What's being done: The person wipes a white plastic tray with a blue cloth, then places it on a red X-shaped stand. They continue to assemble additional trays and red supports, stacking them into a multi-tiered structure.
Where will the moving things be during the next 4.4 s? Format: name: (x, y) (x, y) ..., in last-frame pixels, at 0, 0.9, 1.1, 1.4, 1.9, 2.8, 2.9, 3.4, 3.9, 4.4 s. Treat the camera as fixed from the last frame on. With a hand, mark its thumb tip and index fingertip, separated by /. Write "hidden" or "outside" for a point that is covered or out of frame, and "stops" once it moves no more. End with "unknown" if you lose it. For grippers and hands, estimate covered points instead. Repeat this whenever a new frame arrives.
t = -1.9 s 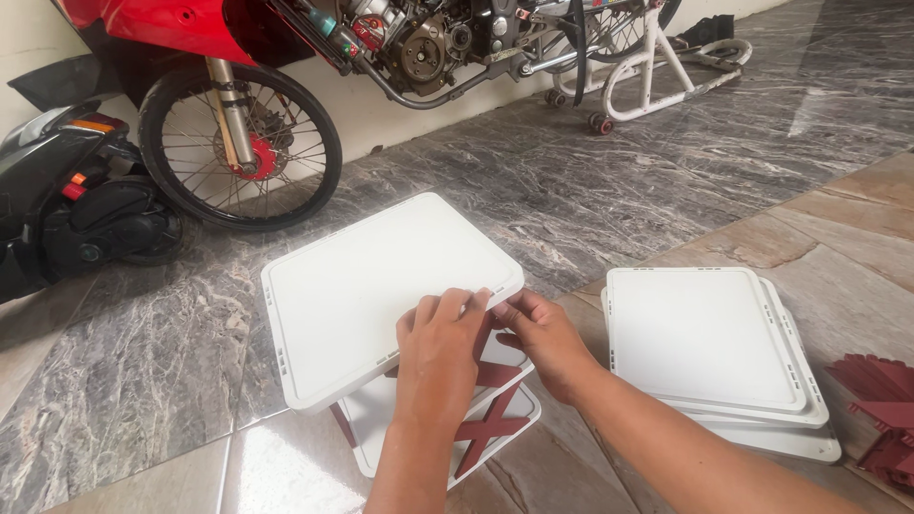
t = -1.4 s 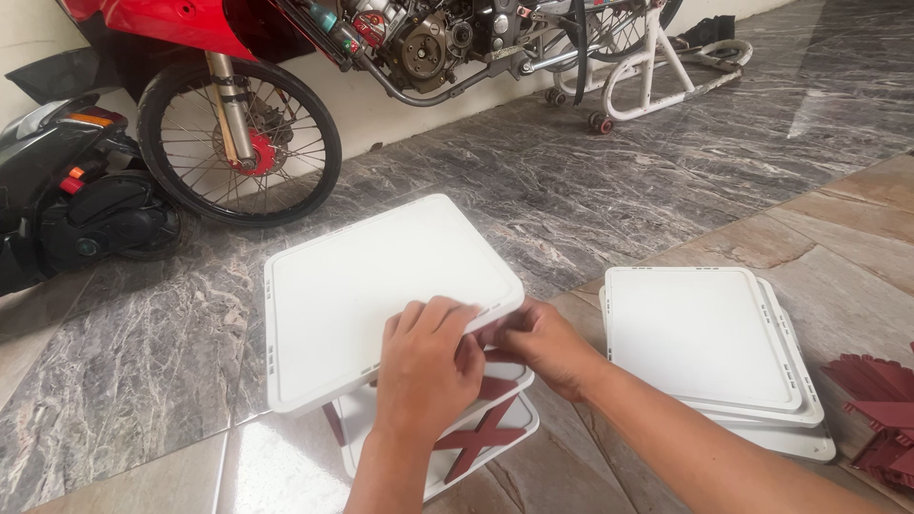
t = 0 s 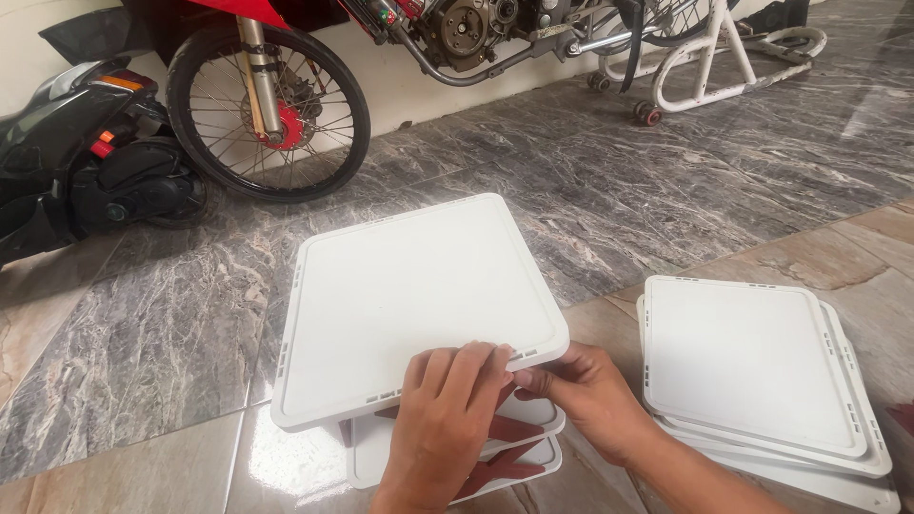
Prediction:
white tiered tray rack with red X supports: (421, 317) (420, 322) (420, 320) (420, 321) (419, 321) (415, 323) (415, 324) (449, 309) stops
left hand: (506, 384)/(502, 347) (503, 384)/(502, 348) (504, 386)/(503, 351) (507, 386)/(504, 349) (503, 379)/(503, 347) (503, 382)/(504, 355) (502, 386)/(505, 357) (359, 343)/(351, 297) (341, 384)/(323, 328) (384, 382)/(359, 346)
right hand: (523, 374)/(510, 362) (522, 379)/(509, 364) (522, 378)/(509, 365) (522, 378)/(509, 366) (522, 382)/(508, 367) (523, 377)/(516, 362) (523, 376)/(516, 361) (562, 312)/(556, 302) (487, 391)/(519, 340) (490, 369)/(504, 347)

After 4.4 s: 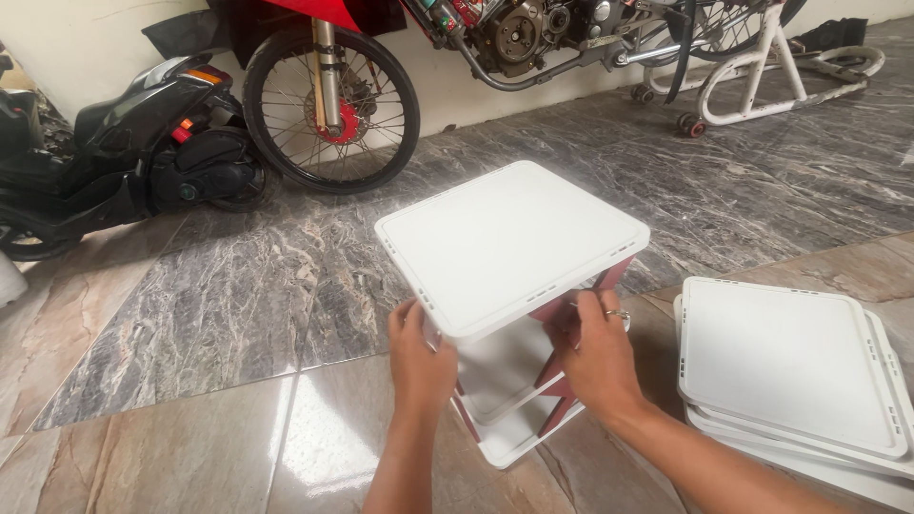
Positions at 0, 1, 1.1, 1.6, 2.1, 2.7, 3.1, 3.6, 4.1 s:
left hand: (452, 336)/(429, 304) (578, 337)/(552, 326) (578, 337)/(552, 326) (555, 329)/(550, 320) (552, 330)/(542, 319) (534, 305)/(539, 305) stops
right hand: (551, 329)/(565, 311) (629, 294)/(638, 265) (617, 308)/(625, 285) (592, 327)/(575, 309) (580, 327)/(574, 312) (575, 324)/(566, 315) (576, 324)/(566, 318) (573, 324)/(566, 317) (567, 325)/(567, 305)

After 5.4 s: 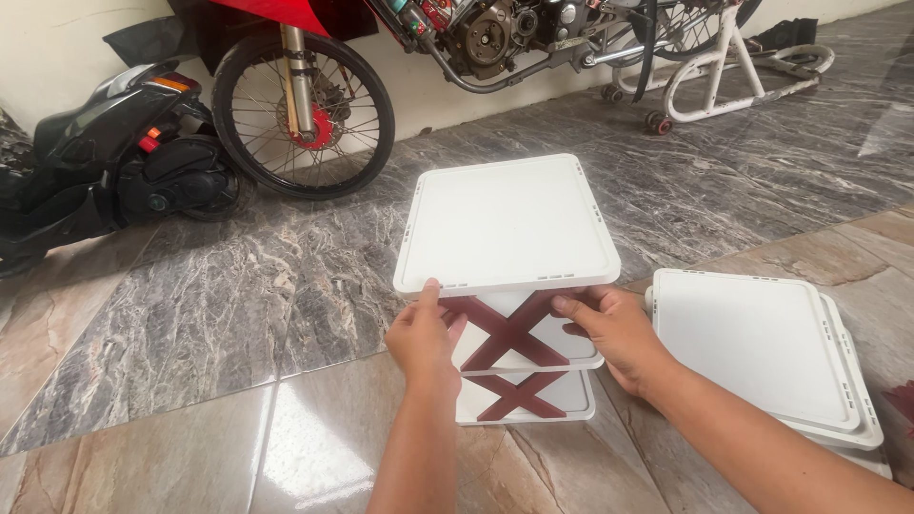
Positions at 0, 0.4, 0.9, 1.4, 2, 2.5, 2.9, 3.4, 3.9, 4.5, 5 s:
white tiered tray rack with red X supports: (507, 253) (506, 248) (502, 249) (507, 251) (507, 246) (509, 253) (506, 248) (507, 247) (494, 268) (494, 278) (489, 278)
left hand: (430, 284)/(441, 298) (429, 281)/(439, 301) (444, 284)/(451, 305) (447, 289)/(451, 298) (430, 288)/(453, 300) (429, 290)/(452, 304) (427, 290)/(452, 306) (426, 285)/(453, 307) (374, 282)/(400, 301) (460, 293)/(386, 293) (577, 308)/(558, 270)
right hand: (559, 302)/(553, 295) (551, 312)/(568, 323) (511, 299)/(495, 268) (507, 311)/(491, 285) (491, 328)/(448, 275) (516, 312)/(488, 275) (533, 314)/(495, 270) (584, 295)/(567, 281) (548, 359)/(500, 346) (578, 282)/(541, 268) (623, 265)/(589, 261)

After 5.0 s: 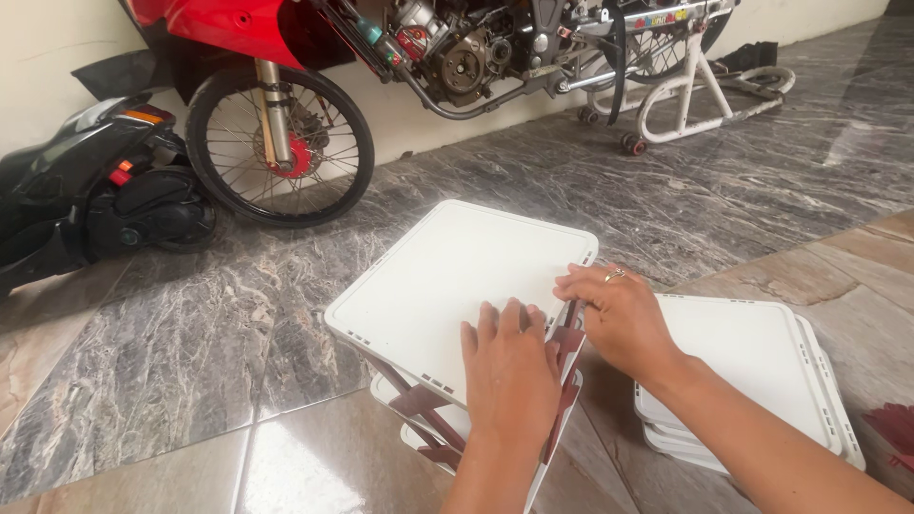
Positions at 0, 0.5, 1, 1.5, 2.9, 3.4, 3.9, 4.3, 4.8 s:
white tiered tray rack with red X supports: (464, 314) (464, 311) (454, 318) (419, 333) (380, 351) (405, 359) (425, 357) (432, 351) (434, 346)
left hand: (550, 344)/(531, 306) (520, 355)/(528, 313) (481, 365)/(468, 357) (468, 333)/(433, 345) (452, 360)/(402, 316) (446, 373)/(422, 323) (475, 329)/(449, 312) (494, 303)/(493, 266) (495, 307)/(491, 275)
right hand: (595, 298)/(563, 294) (606, 294)/(571, 285) (598, 297)/(569, 297) (553, 353)/(538, 359) (489, 277)/(482, 255) (526, 295)/(517, 269) (558, 336)/(558, 328) (528, 286)/(508, 274) (527, 287)/(509, 279)

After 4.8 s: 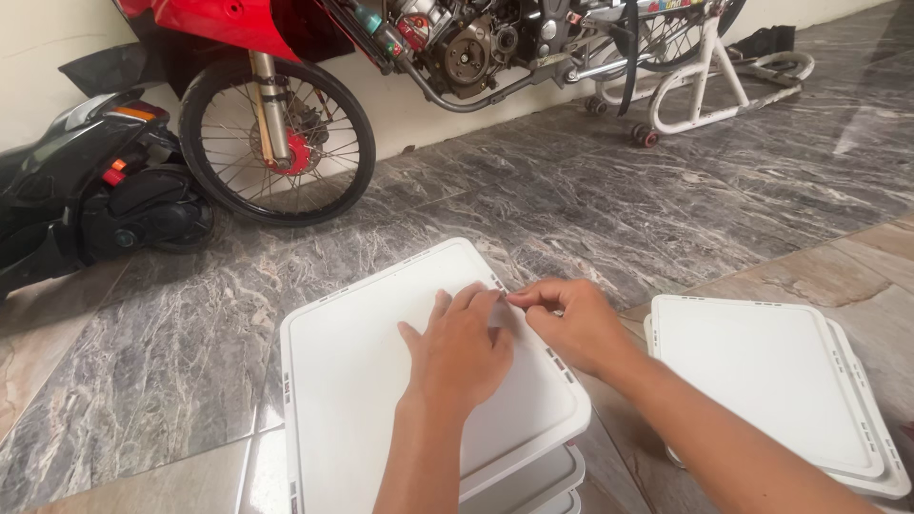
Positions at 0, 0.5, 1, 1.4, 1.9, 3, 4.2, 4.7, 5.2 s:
white tiered tray rack with red X supports: (428, 380) (426, 378) (416, 375) (420, 380) (412, 375) (422, 379) (421, 407) (431, 403) (424, 367)
left hand: (497, 335)/(492, 297) (503, 344)/(478, 292) (499, 343)/(472, 294) (503, 346)/(479, 306) (469, 363)/(435, 305) (477, 357)/(441, 299) (330, 373)/(270, 338) (333, 354)/(315, 335) (358, 341)/(356, 308)
right hand: (533, 311)/(512, 301) (459, 218)/(479, 186) (496, 198)/(502, 197) (481, 264)/(498, 245) (481, 157)/(466, 144) (421, 214)/(420, 210) (496, 467)/(478, 430) (554, 367)/(541, 346) (543, 310)/(531, 289)

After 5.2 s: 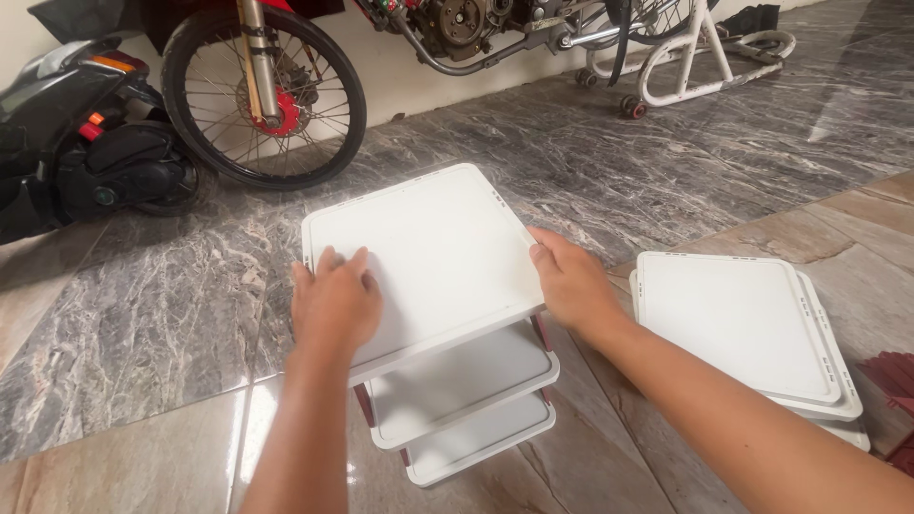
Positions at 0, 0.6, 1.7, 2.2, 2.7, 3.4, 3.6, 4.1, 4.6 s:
white tiered tray rack with red X supports: (428, 297) (432, 306) (513, 322) stops
red X-shaped support: hidden hidden outside outside outside outside outside outside (847, 356)
left hand: (365, 277)/(362, 250) (524, 275)/(480, 245) (734, 291)/(715, 247) (817, 341)/(792, 307) (876, 395)/(875, 330) (869, 421)/(860, 374) (848, 421)/(836, 380) (824, 411)/(803, 364) (769, 377)/(745, 334)
right hand: (537, 247)/(526, 231) (589, 259)/(569, 255) (786, 315)/(768, 307) (851, 336)/(838, 322) outside/(901, 379) outside outside (851, 352)/(868, 331) (775, 311)/(785, 299)

